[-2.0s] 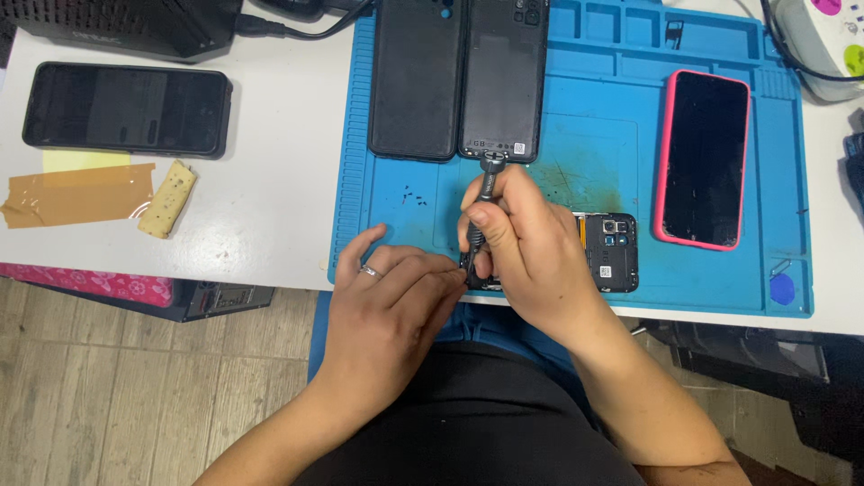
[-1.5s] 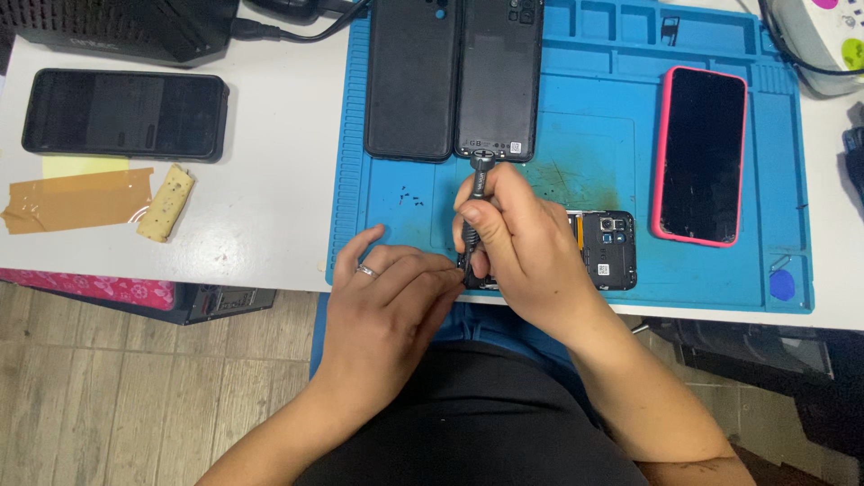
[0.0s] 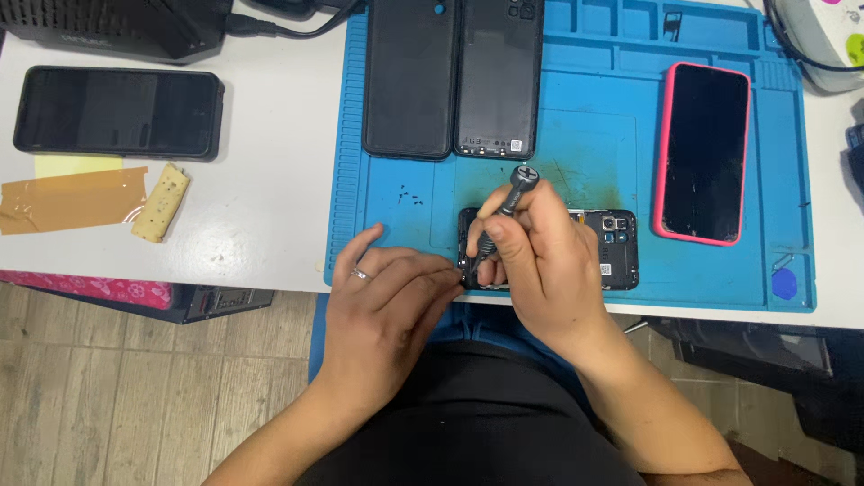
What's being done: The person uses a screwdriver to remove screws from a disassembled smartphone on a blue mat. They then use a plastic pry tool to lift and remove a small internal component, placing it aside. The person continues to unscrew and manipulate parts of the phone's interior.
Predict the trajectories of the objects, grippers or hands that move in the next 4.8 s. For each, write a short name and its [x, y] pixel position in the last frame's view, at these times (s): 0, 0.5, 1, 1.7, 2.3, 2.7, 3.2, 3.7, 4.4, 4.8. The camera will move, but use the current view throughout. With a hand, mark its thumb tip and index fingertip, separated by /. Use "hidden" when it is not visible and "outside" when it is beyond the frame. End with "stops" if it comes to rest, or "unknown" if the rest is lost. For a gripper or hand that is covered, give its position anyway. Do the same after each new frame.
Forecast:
gray precision screwdriver: [495, 223] [503, 238] [536, 299] [511, 352] [535, 332] [535, 329] [496, 362] [504, 353] [549, 352] [570, 352]
left hand: [459, 284]/[460, 281] [457, 281]/[455, 283] [452, 283]/[455, 278] [462, 295]/[456, 271] [460, 297]/[455, 273] [459, 297]/[454, 274] [461, 297]/[456, 275] [462, 296]/[455, 276] [470, 281]/[473, 278] [471, 263]/[458, 278]
right hand: [496, 211]/[491, 219] [506, 240]/[494, 231] [540, 295]/[540, 278] [505, 393]/[512, 348] [529, 362]/[524, 326] [539, 354]/[540, 319] [480, 394]/[501, 352] [490, 392]/[507, 348] [550, 384]/[555, 343] [568, 382]/[575, 337]

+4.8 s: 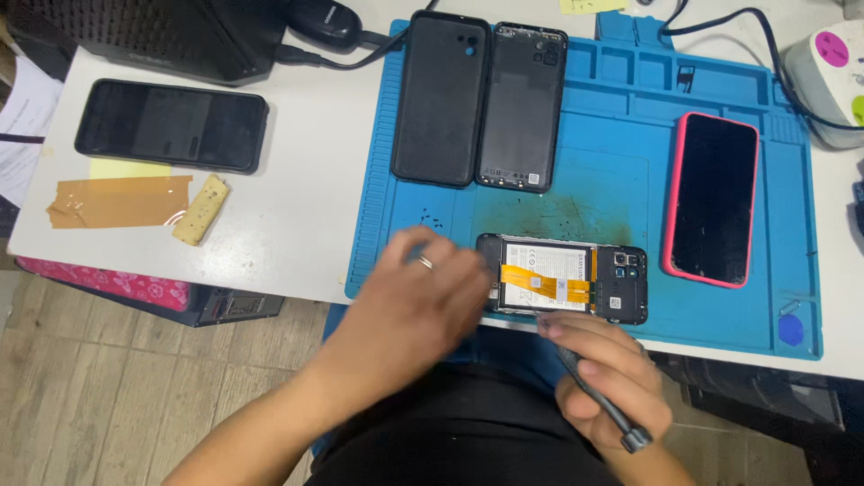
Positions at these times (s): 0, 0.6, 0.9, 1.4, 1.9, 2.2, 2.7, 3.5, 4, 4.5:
gray precision screwdriver: [578, 374] [625, 350] [674, 337] [770, 317] [648, 280] [552, 236] [554, 239] [513, 228] [512, 224] [549, 248]
left hand: [487, 283]/[473, 296] [411, 211]/[413, 209] [404, 207]/[410, 201] [488, 315]/[475, 219] [502, 313]/[483, 287] [487, 308]/[480, 281] [485, 305]/[474, 284] stops
right hand: [574, 404]/[583, 360] [633, 383]/[642, 346] [691, 375]/[704, 343] [812, 336]/[804, 315] [653, 290]/[659, 263] [550, 243]/[558, 226] [547, 246]/[559, 227] [515, 230]/[499, 216] [525, 219]/[529, 204] [540, 253]/[547, 236]

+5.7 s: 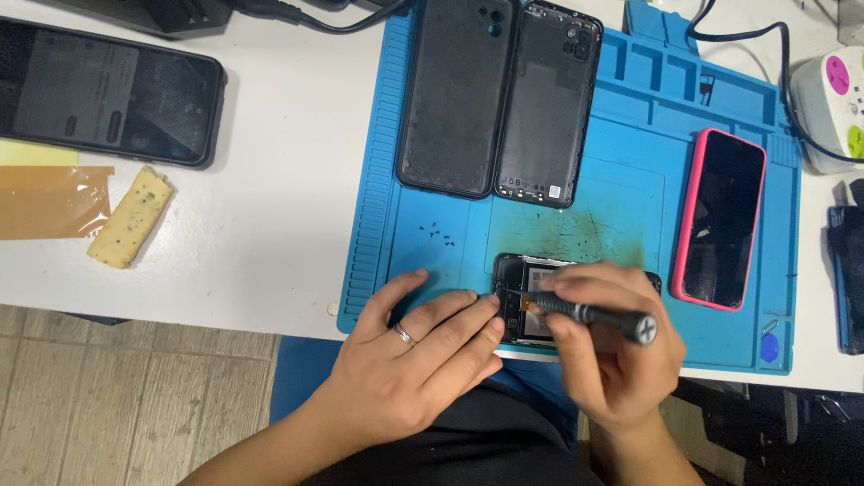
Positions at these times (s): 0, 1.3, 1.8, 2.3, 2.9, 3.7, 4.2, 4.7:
gray precision screwdriver: [572, 311] [506, 236] [502, 243] [551, 254] [536, 205] [574, 313] [584, 280] [543, 370]
right hand: [563, 312]/[569, 292] [509, 247]/[503, 229] [507, 266]/[508, 257] [548, 274]/[532, 252] [533, 216]/[518, 207] [553, 322]/[573, 299] [583, 284]/[576, 267] [520, 371]/[536, 351]

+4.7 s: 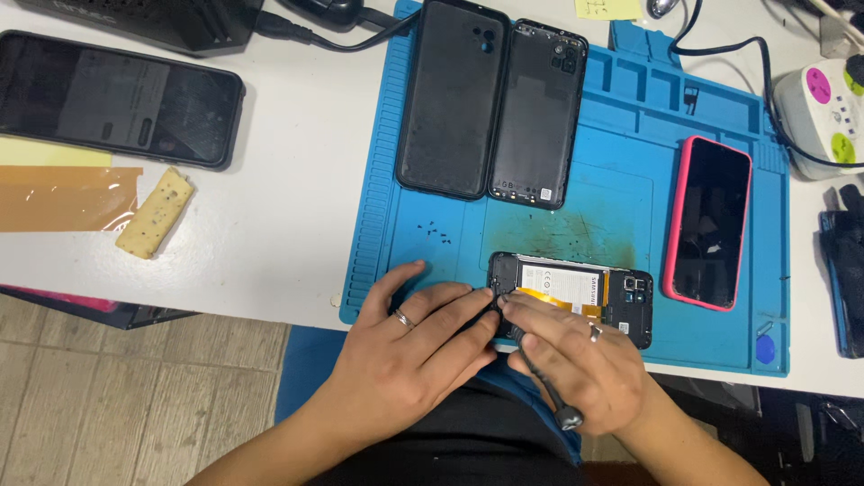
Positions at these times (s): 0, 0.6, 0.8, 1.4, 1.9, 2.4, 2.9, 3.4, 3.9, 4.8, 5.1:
gray precision screwdriver: [535, 362] [632, 281] [645, 278] [606, 191] stops
blue plastic pry pick: [764, 350] [764, 350] [764, 350] [764, 350] [768, 353] [797, 347] [549, 341] [506, 358] [504, 351] [514, 352] [516, 350]
opened smartphone with exposed battery: [570, 300] [573, 305] [576, 308] [586, 314] [578, 313] [585, 315] [575, 310] stops
left hand: [498, 343]/[493, 321] [504, 339]/[513, 268] [499, 347]/[526, 253] [507, 351]/[531, 280] [497, 348]/[519, 275] [501, 341]/[515, 270] [504, 350]/[515, 286] [503, 349]/[514, 290] [505, 350]/[512, 291] [503, 351]/[511, 285] [502, 349]/[510, 282]
right hand: [513, 363]/[525, 340] [631, 278]/[671, 259] [635, 278]/[649, 263] [637, 242]/[632, 223] [783, 367]/[793, 351] [778, 341]/[790, 340] [552, 354]/[552, 350] [517, 365]/[515, 367] [519, 368]/[506, 356] [536, 368]/[516, 350] [537, 366]/[518, 350]

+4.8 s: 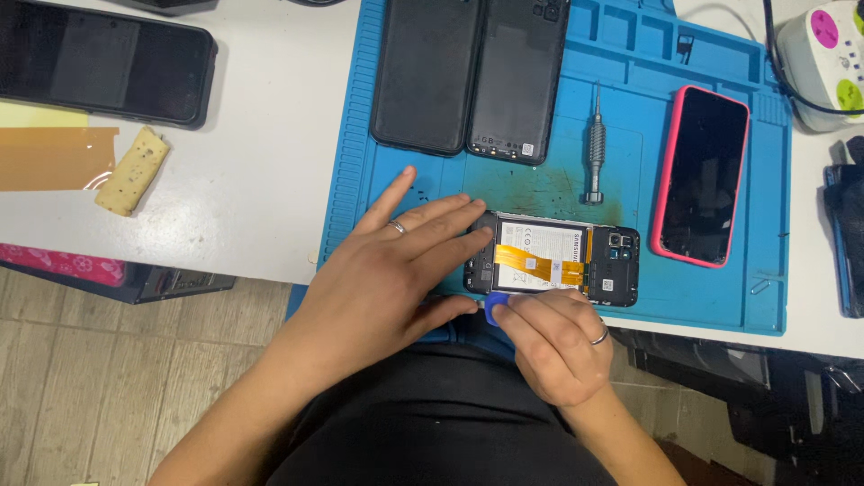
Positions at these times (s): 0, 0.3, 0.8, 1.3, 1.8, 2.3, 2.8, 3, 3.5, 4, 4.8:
opened smartphone with exposed battery: [552, 259] [552, 257] [546, 261] [545, 264] [548, 265] [554, 263] [556, 264] [556, 260] [540, 243] [525, 238] [521, 231]
left hand: [481, 304]/[489, 237] [481, 303]/[488, 234] [479, 306]/[485, 240] [484, 309]/[489, 225] [482, 297]/[487, 199] [479, 292]/[486, 203] [482, 292]/[486, 201] [461, 277]/[476, 176] [466, 273]/[470, 176] [454, 278]/[466, 168] [455, 283]/[459, 164]
right hand: [517, 323]/[497, 307] [518, 321]/[499, 306] [516, 323]/[496, 298] [516, 312]/[501, 305] [500, 309]/[493, 298] [501, 315]/[489, 298] [504, 313]/[490, 296] [502, 315]/[488, 297] [500, 310]/[485, 295] [487, 318]/[479, 308] [484, 319]/[495, 319]

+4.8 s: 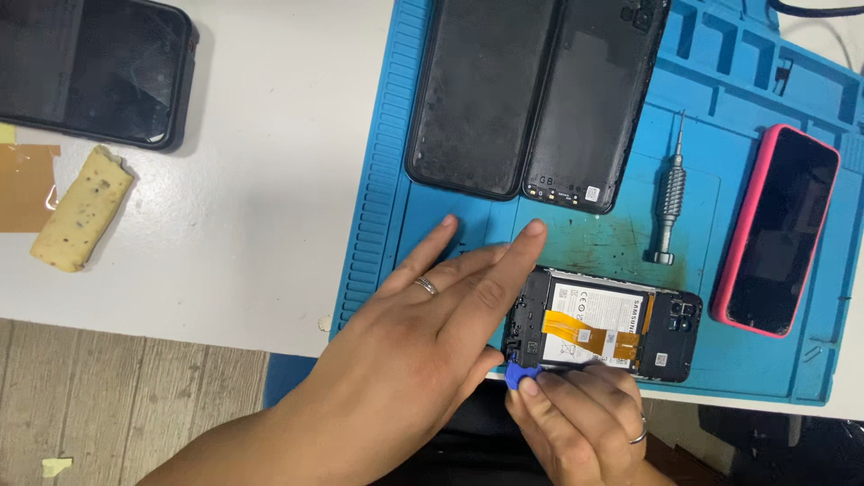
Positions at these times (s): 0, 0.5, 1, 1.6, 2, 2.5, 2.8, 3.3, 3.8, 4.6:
gray precision screwdriver: [671, 193] [671, 193] [671, 193] [671, 193] [671, 193] [695, 214] [672, 283] [619, 291] [611, 309] [604, 309]
blue plastic pry pick: [520, 374] [515, 377] [522, 412] [727, 259] [714, 243] stops
opened smartphone with exposed battery: [602, 325] [613, 324] [632, 328] [649, 341] [649, 344] [642, 343] [641, 334] [626, 326] stops
left hand: [498, 358]/[535, 241] [519, 351]/[541, 262] [534, 365]/[524, 326] [543, 374]/[537, 346] [543, 375]/[533, 346] [550, 400]/[544, 369] [548, 368]/[516, 339] [551, 367]/[509, 337] [552, 363]/[503, 341] [550, 358]/[499, 342]
right hand: [517, 380]/[534, 389] [528, 387]/[522, 392] [541, 415]/[533, 424] [753, 262]/[741, 272] [720, 253]/[730, 273] [729, 223]/[687, 192] [661, 309]/[684, 262] [606, 316]/[622, 274] [608, 329]/[604, 288] [614, 321]/[586, 284]

